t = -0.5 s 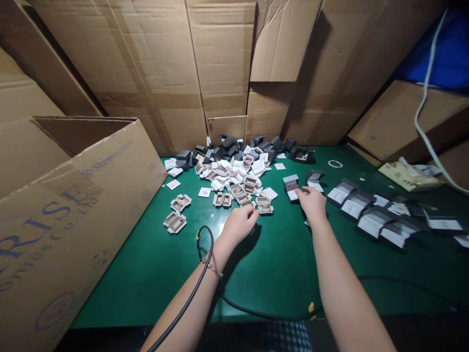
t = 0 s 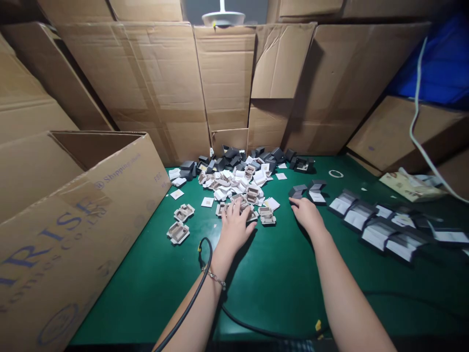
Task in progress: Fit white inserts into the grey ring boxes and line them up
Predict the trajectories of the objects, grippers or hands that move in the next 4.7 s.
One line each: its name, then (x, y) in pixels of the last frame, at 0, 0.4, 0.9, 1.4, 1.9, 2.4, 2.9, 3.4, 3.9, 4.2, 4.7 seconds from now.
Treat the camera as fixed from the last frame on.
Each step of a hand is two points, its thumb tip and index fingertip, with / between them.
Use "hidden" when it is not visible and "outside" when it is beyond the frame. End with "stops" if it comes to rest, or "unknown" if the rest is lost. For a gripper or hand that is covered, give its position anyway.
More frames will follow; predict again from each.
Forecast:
grey ring box with white lining: (298, 194) (308, 196) stops
grey hinged ring box: hidden hidden (271, 161) (280, 156) (250, 198) (241, 200) (209, 199) (229, 197) (224, 201) (220, 203) (233, 201)
left hand: (253, 222)/(250, 208) (256, 227)/(250, 209) (257, 230)/(252, 211) (254, 225)/(250, 209) (252, 213)/(238, 193) (247, 206)/(236, 197) (220, 198)/(203, 198) (236, 203)/(218, 195) (216, 197)/(218, 197) (205, 199)/(222, 200) (221, 197)/(234, 196)
right hand: (294, 205)/(290, 199) (280, 182)/(279, 177) (271, 166)/(270, 161) (280, 159)/(279, 154) (258, 205)/(255, 198) (262, 199)/(258, 193) (261, 209)/(254, 206) (256, 217)/(252, 214) (275, 206)/(268, 200) (280, 206)/(276, 203) (281, 206)/(280, 208)

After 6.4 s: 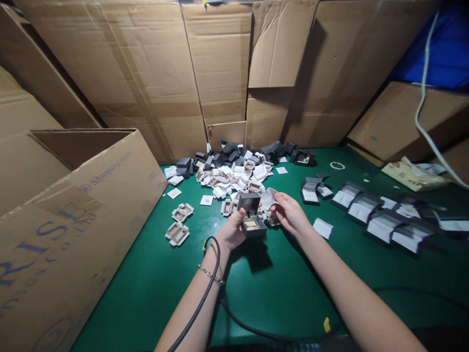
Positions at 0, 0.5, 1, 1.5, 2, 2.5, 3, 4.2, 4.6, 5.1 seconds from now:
grey hinged ring box: (252, 216) (243, 207) (256, 211) (257, 209) (254, 209) (256, 210) (259, 212) (263, 219) stops
white ring pad insert: (268, 198) (273, 199) (256, 216) (259, 217) (258, 216) (262, 226) (265, 229) (266, 233) (263, 228) hidden
left hand: (246, 207)/(260, 207) (230, 197)/(248, 200) (247, 201)/(254, 198) (260, 212)/(255, 199) (259, 216)/(254, 200) (262, 223)/(257, 203) (264, 225)/(259, 204) (262, 229)/(266, 211) (261, 216)/(260, 205) (262, 210)/(261, 209)
right hand: (273, 194)/(274, 197) (275, 193)/(274, 195) (257, 208)/(258, 213) (261, 207)/(260, 212) (260, 208)/(259, 210) (261, 211)/(260, 217) (263, 211)/(262, 217) (261, 216)/(257, 210) (262, 215)/(258, 200) (252, 222)/(248, 210)

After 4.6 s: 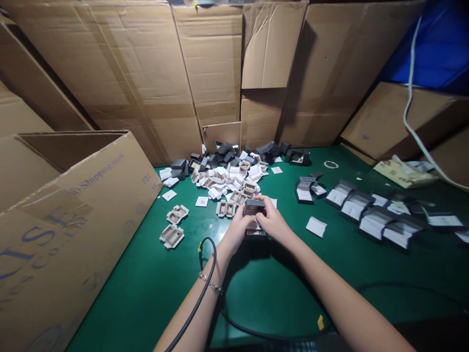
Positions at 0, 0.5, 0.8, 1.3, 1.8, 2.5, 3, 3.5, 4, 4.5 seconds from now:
grey hinged ring box: (255, 217) (254, 218) (252, 217) (246, 216) (246, 215) (249, 216) (251, 218) (247, 216) (250, 218) (231, 205)
white ring pad insert: (256, 228) hidden hidden hidden hidden hidden hidden hidden hidden (232, 205)
left hand: (255, 216)/(254, 205) (255, 210)/(254, 209) (255, 212)/(255, 210) (251, 211)/(247, 210) (251, 212)/(248, 210) (253, 213)/(250, 210) (255, 214)/(251, 213) (251, 213)/(248, 211) (251, 214)/(250, 212) (238, 205)/(233, 195)
right hand: (256, 215)/(252, 200) (246, 222)/(242, 210) (245, 224)/(241, 206) (245, 220)/(240, 208) (248, 218)/(243, 214) (243, 223)/(243, 214) (246, 223)/(245, 216) (244, 220)/(240, 212) (246, 214)/(241, 214) (259, 202)/(254, 200)

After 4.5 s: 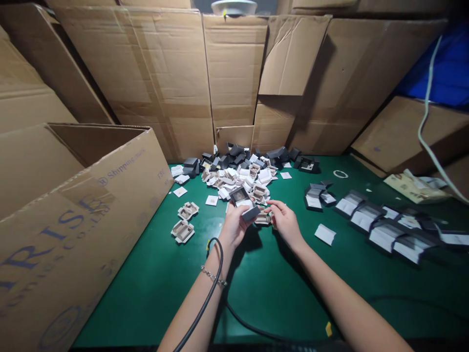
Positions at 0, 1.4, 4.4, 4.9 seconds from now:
grey hinged ring box: (244, 205) (241, 207) (258, 208) (257, 209)
white ring pad insert: (245, 205) (243, 210) (260, 215) (264, 219)
left hand: (251, 206)/(245, 196) (234, 198)/(244, 198) (246, 207)/(249, 199) (244, 206)/(248, 199)
right hand: (271, 204)/(265, 203) (286, 191)/(272, 198) (258, 220)/(257, 206) (255, 222)/(257, 209)

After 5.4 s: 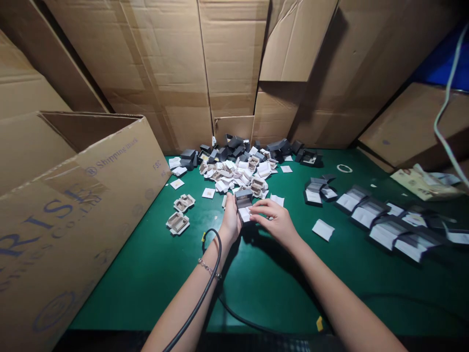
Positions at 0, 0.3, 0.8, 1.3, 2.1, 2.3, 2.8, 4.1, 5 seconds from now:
left hand: (231, 189)/(246, 188) (238, 188)/(249, 190) (248, 202)/(250, 193) (252, 216)/(250, 195) (245, 213)/(245, 195) (245, 215)/(246, 197) (244, 213)/(244, 196) (245, 209)/(244, 198) (242, 193)/(252, 196)

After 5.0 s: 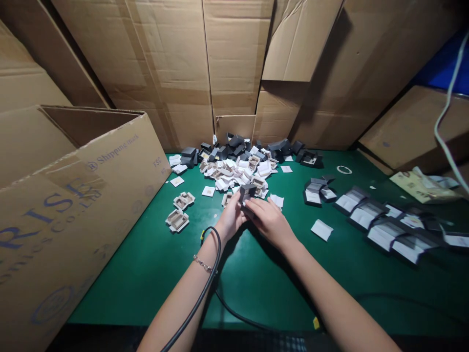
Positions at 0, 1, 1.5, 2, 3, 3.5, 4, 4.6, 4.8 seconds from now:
grey hinged ring box: (247, 198) (245, 196) (242, 198) (229, 197) (235, 197) (232, 200) (229, 197) (213, 198) (214, 198)
white ring pad insert: (244, 204) (249, 208) (246, 206) (234, 201) (239, 202) (234, 207) (231, 202) (216, 198) (217, 198)
white square lid insert: (208, 191) (208, 191) (208, 191) (208, 191) (208, 191) hidden hidden (231, 220) (231, 220)
left hand: (243, 192)/(252, 195) (251, 199)/(245, 190) (245, 198)/(242, 191) (232, 193)/(230, 192) (236, 191)/(239, 189) (232, 190)/(235, 184) (231, 189)/(235, 188) (217, 194)/(219, 191) (216, 194)/(219, 190)
right hand: (254, 215)/(243, 203) (258, 210)/(247, 202) (258, 212)/(248, 205) (246, 219)/(240, 201) (248, 205)/(239, 198) unknown

